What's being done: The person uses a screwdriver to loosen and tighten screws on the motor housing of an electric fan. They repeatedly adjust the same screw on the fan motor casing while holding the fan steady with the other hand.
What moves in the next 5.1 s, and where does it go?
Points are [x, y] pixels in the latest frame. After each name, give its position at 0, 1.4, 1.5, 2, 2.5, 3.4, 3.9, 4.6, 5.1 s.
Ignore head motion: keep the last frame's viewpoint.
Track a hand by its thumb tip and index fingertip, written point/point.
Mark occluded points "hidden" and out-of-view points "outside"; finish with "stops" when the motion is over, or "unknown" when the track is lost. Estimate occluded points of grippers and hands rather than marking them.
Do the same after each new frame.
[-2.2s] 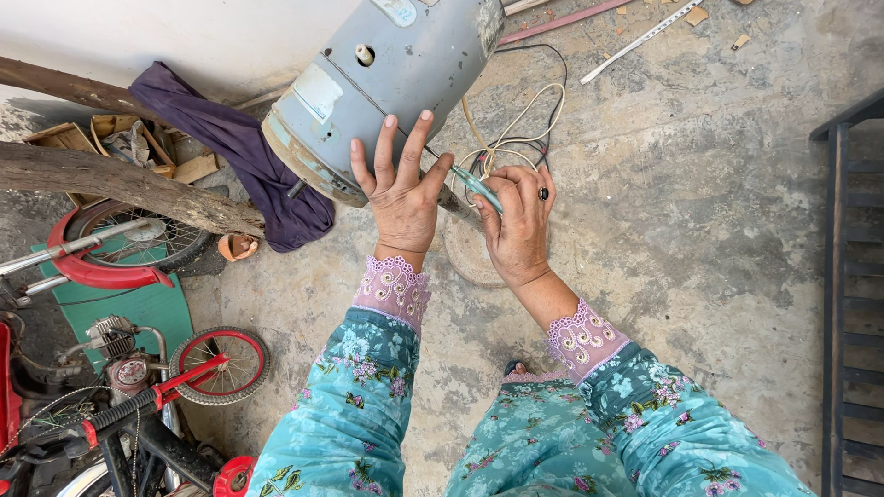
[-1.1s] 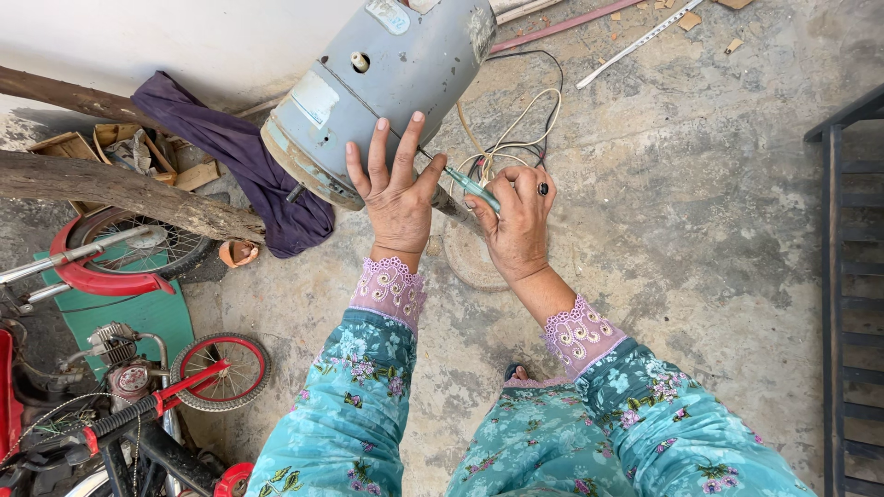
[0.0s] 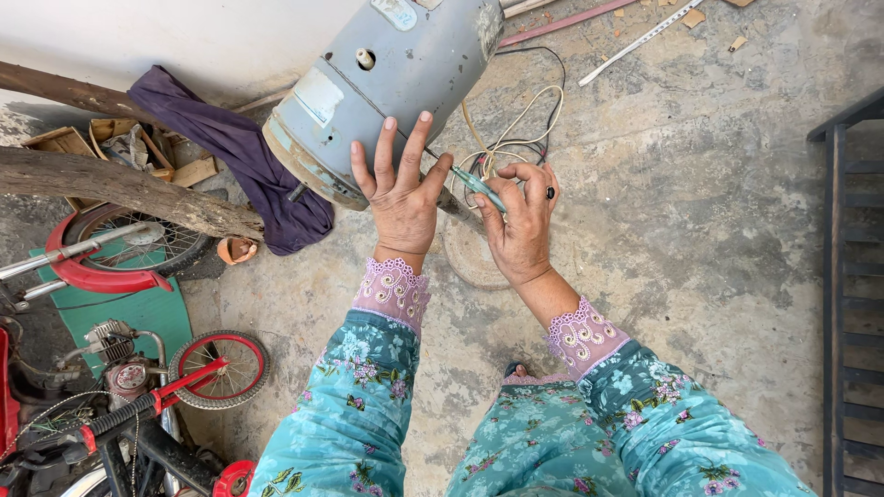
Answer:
right hand: [474, 198]/[486, 186] [474, 196]/[491, 198] [480, 197]/[495, 189] [473, 199]/[492, 203] [479, 191]/[497, 190] [475, 195]/[489, 200] [477, 194]/[489, 204] [477, 190]/[492, 195] [488, 186]/[480, 213]

